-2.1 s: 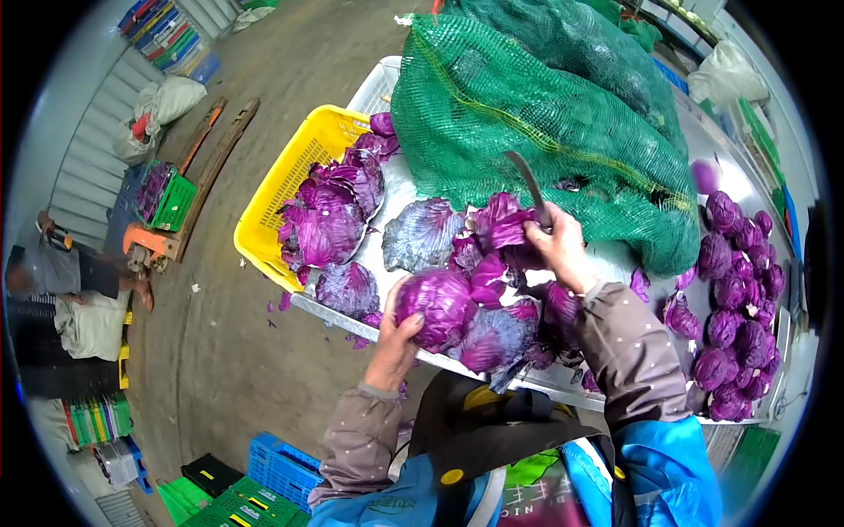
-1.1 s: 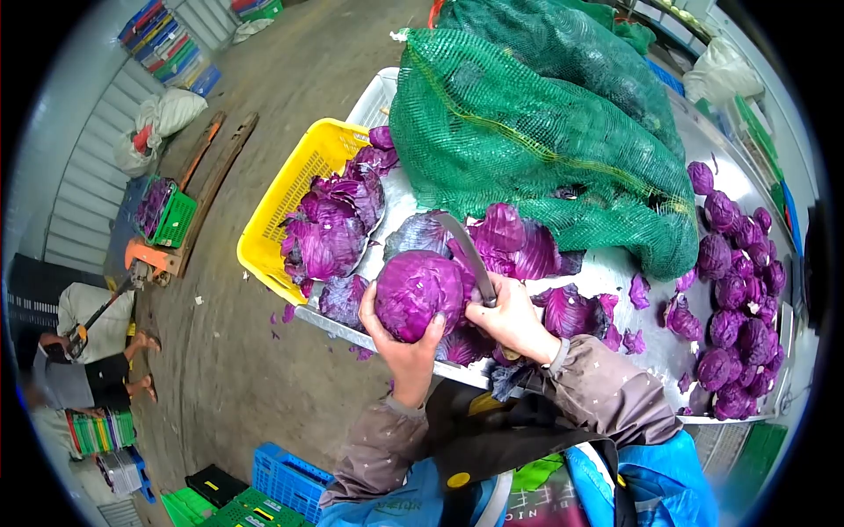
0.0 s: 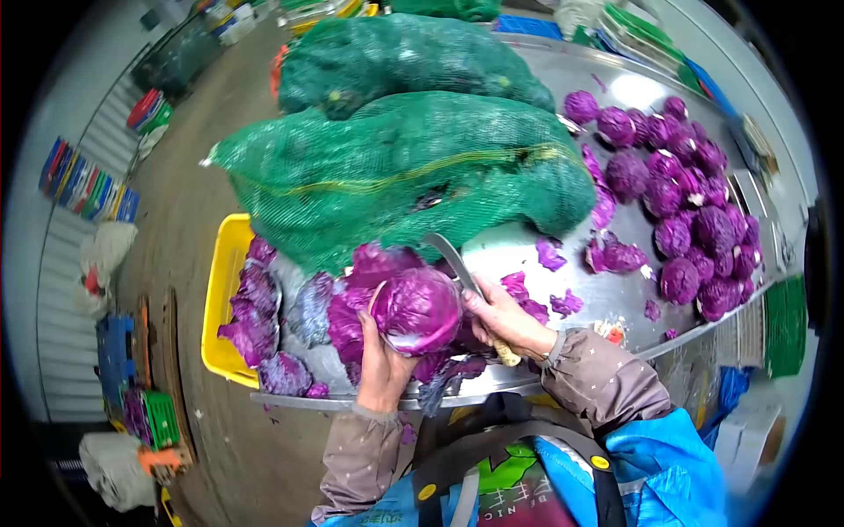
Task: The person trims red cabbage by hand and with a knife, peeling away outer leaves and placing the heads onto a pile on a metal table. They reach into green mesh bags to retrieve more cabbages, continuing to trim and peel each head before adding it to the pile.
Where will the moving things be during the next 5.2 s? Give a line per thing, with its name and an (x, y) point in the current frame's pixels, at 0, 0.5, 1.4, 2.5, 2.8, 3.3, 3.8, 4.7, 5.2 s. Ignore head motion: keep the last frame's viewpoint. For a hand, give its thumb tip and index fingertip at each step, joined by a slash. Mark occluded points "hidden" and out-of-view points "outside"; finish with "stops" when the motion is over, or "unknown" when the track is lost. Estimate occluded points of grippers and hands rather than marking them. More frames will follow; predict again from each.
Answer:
curved knife with wooden handle: (468, 283) (641, 277) hidden (387, 169) (347, 195) (356, 191) (402, 295) (413, 334) (397, 291)
red cabbage head: (418, 310) (613, 277) (735, 196) hidden hidden hidden hidden hidden hidden
red cabbage head: hidden hidden hidden hidden hidden hidden (371, 331) (378, 325) (379, 311)
green mesh bag with yellow stripe: (402, 171) (402, 171) (402, 171) (358, 144) (358, 156) (343, 149) (357, 186) stops
heap of loose cabbage leaves: (363, 303) (363, 303) (383, 328) (301, 277) (277, 313) stops
left hand: (361, 308)/(401, 288) (588, 259)/(595, 266) (523, 332)/(517, 302) (254, 132)/(252, 128) (271, 202)/(268, 200) (304, 218)/(299, 209) (295, 295)/(306, 272) (399, 343)/(335, 318) (410, 327)/(354, 300)
right hand: (460, 291)/(454, 281) (644, 287)/(616, 260) (749, 203)/(747, 188) (393, 183)/(393, 175) (321, 177)/(324, 188) (348, 193)/(348, 208) (391, 318)/(398, 299) (432, 340)/(426, 332) (418, 287)/(415, 286)

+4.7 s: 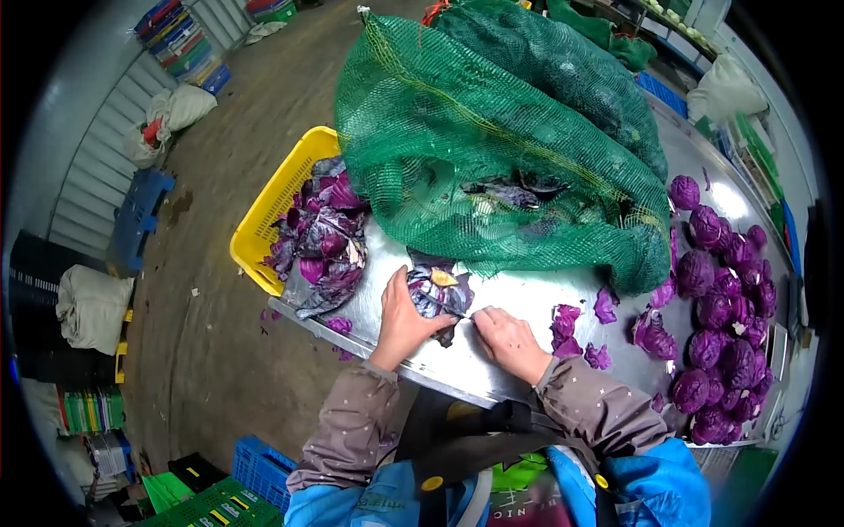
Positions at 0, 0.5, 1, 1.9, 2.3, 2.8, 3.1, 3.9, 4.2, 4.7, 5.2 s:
curved knife with wooden handle: (468, 316) (465, 270) (481, 276) (445, 269) (455, 273) (484, 269) (423, 293) (426, 275) (417, 260) (428, 272) (416, 283)
red cabbage head: (438, 292) (445, 280) (422, 306) (431, 298) (431, 308) (419, 311) (421, 300) (405, 302) (407, 302) (398, 306) (411, 300)
left hand: (449, 318)/(401, 266) (464, 308)/(427, 259) (419, 350)/(379, 290) (451, 323)/(414, 275) (433, 336)/(401, 282) (430, 326)/(395, 283) (434, 321)/(393, 279) (412, 320)/(378, 281) (418, 319)/(380, 281) (409, 315)/(365, 282) (431, 322)/(385, 275)
right hand: (482, 330)/(482, 320) (486, 276)/(484, 274) (476, 288)/(483, 281) (447, 276)/(445, 260) (451, 284)/(460, 278) (476, 282)/(484, 262) (439, 311)/(421, 286) (430, 291)/(417, 266) (430, 286)/(421, 263) (423, 286)/(436, 283) (431, 292)/(420, 268)

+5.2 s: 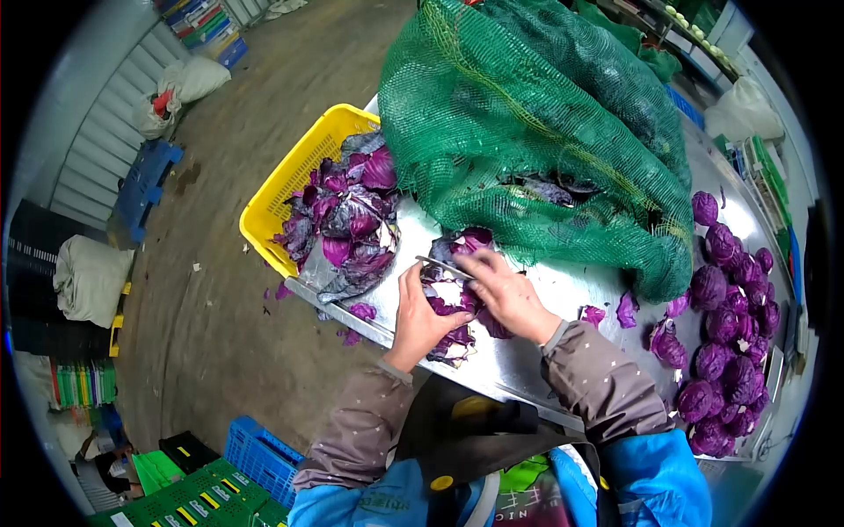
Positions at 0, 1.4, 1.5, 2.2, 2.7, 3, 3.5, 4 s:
curved knife with wooden handle: (459, 273) (456, 275) (455, 282) (468, 276) (452, 251) (487, 229) (531, 274) (483, 263)
red cabbage head: (448, 290) (442, 290) (443, 288) (449, 280) (451, 281) (464, 295) (457, 303) (468, 294)
left hand: (466, 314)/(423, 262) (461, 315)/(407, 273) (464, 310)/(411, 269) (468, 303)/(421, 260) (472, 299)/(427, 261) (476, 320)/(444, 275) (473, 319)/(425, 280) (483, 320)/(444, 280)
right hand: (474, 284)/(464, 257) (463, 296)/(478, 284) (465, 299)/(480, 285) (486, 291)/(468, 264) (461, 258)/(459, 241) (482, 243)/(489, 231) (527, 289)/(534, 282) (491, 292)/(480, 259)

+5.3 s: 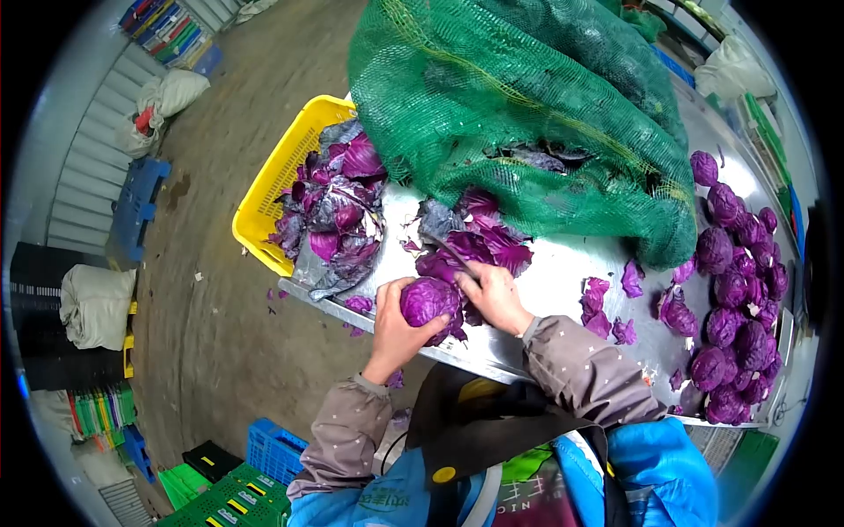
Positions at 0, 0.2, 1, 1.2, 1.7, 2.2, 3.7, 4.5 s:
curved knife with wooden handle: (460, 262) (502, 224) (481, 260) (498, 258) (471, 315) (474, 318) (533, 333) (692, 368)
red cabbage head: (430, 307) (421, 306) (412, 297) (434, 301) (443, 297) (450, 308) (471, 310) (664, 344)
left hand: (442, 317)/(410, 281) (413, 307)/(398, 279) (431, 327)/(388, 269) (379, 292)/(420, 273) (392, 289)/(445, 285) (403, 292)/(450, 292) (456, 290)/(497, 294) (666, 336)/(664, 317)
right hand: (453, 280)/(460, 270) (490, 247)/(493, 242) (460, 301)/(473, 236) (472, 294)/(469, 273) (478, 328)/(471, 268) (477, 330)/(481, 291) (548, 330)/(553, 295) (699, 364)/(680, 354)

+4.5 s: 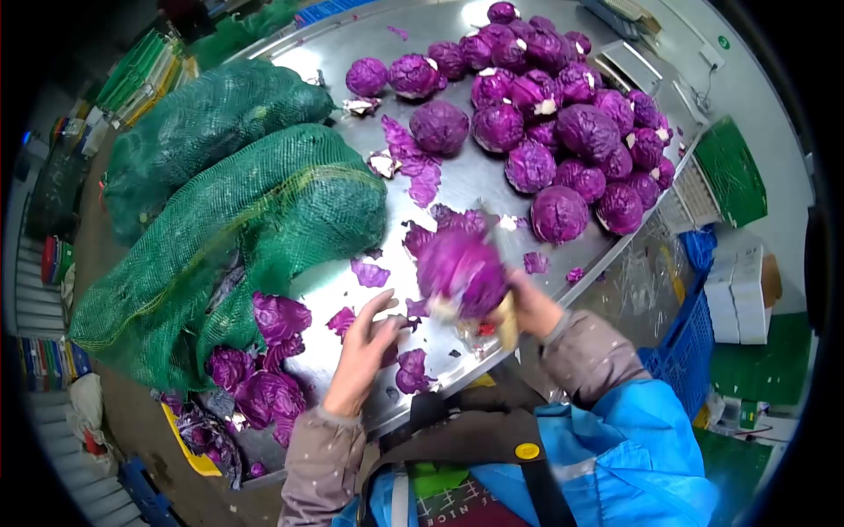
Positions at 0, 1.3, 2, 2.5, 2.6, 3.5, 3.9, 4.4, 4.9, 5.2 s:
curved knife with wooden handle: (501, 274) (553, 110) (510, 283) (410, 371) (351, 372) (270, 420) (250, 484) outside (219, 526) (208, 430)
red cabbage head: (462, 274) (515, 99) (491, 115) hidden hidden hidden hidden hidden hidden hidden
clear plastic snack packet: (483, 331) (406, 280) (364, 351) (266, 406) (254, 415) (238, 444) (221, 505) outside outside (164, 468)
torn purple cabbage leaves: (442, 228) (442, 228) (501, 270) (421, 367) (379, 388) (384, 378) stops
left hand: (396, 322)/(392, 294) (387, 289)/(388, 269) (338, 350)/(348, 328) (258, 401)/(273, 379) (251, 412)/(262, 383) (256, 441)/(266, 411) (246, 488)/(249, 475) outside outside (184, 475)/(168, 475)
right hand: (501, 265)/(475, 277) (555, 122)/(556, 106) (515, 293)/(507, 271) (412, 379)/(415, 361) (355, 394)/(355, 382) (264, 438)/(253, 422) (248, 518)/(242, 503) outside outside (220, 464)/(214, 443)

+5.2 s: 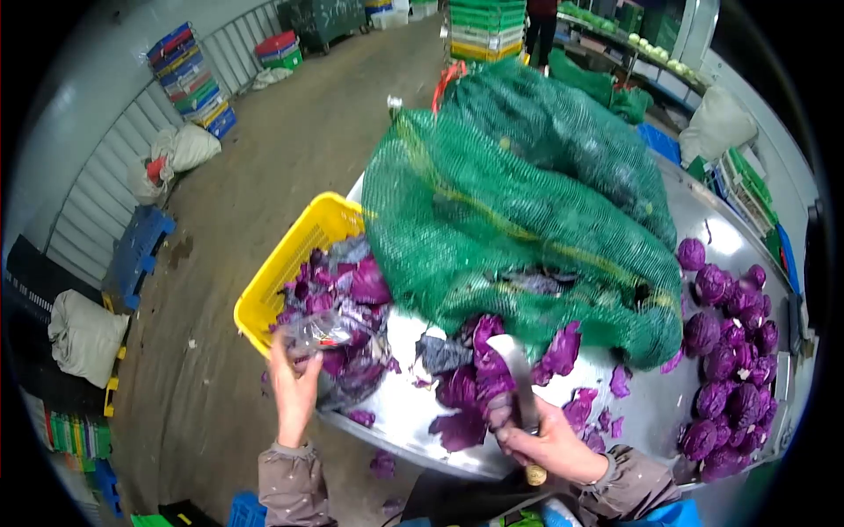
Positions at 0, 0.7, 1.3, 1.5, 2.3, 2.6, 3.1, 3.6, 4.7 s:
curved knife with wooden handle: (525, 399) (515, 206) hidden hidden (569, 275) (551, 384) (513, 414) (511, 364) (497, 424)
red cabbage head: hidden hidden hidden hidden (514, 281) (501, 393) (483, 405) (492, 390) (469, 404)
green mesh bag with yellow stripe: (514, 244) (505, 196) (496, 205) (494, 225) (517, 205) (520, 240) stops
left hand: (316, 362)/(292, 339) (409, 180)/(395, 160) (429, 191)/(426, 174) (404, 227)/(401, 207) (517, 278)/(475, 232) (502, 410)/(482, 356) (492, 432)/(446, 385) (503, 406)/(475, 363) (479, 430)/(439, 384)
right hand: (496, 437)/(493, 408) (507, 209)/(510, 185) (489, 211)/(490, 202) (494, 205)/(489, 200) (553, 286)/(548, 284) (537, 415)/(541, 396) (538, 430)/(529, 413) (523, 379)/(518, 363) (516, 438)/(513, 426)

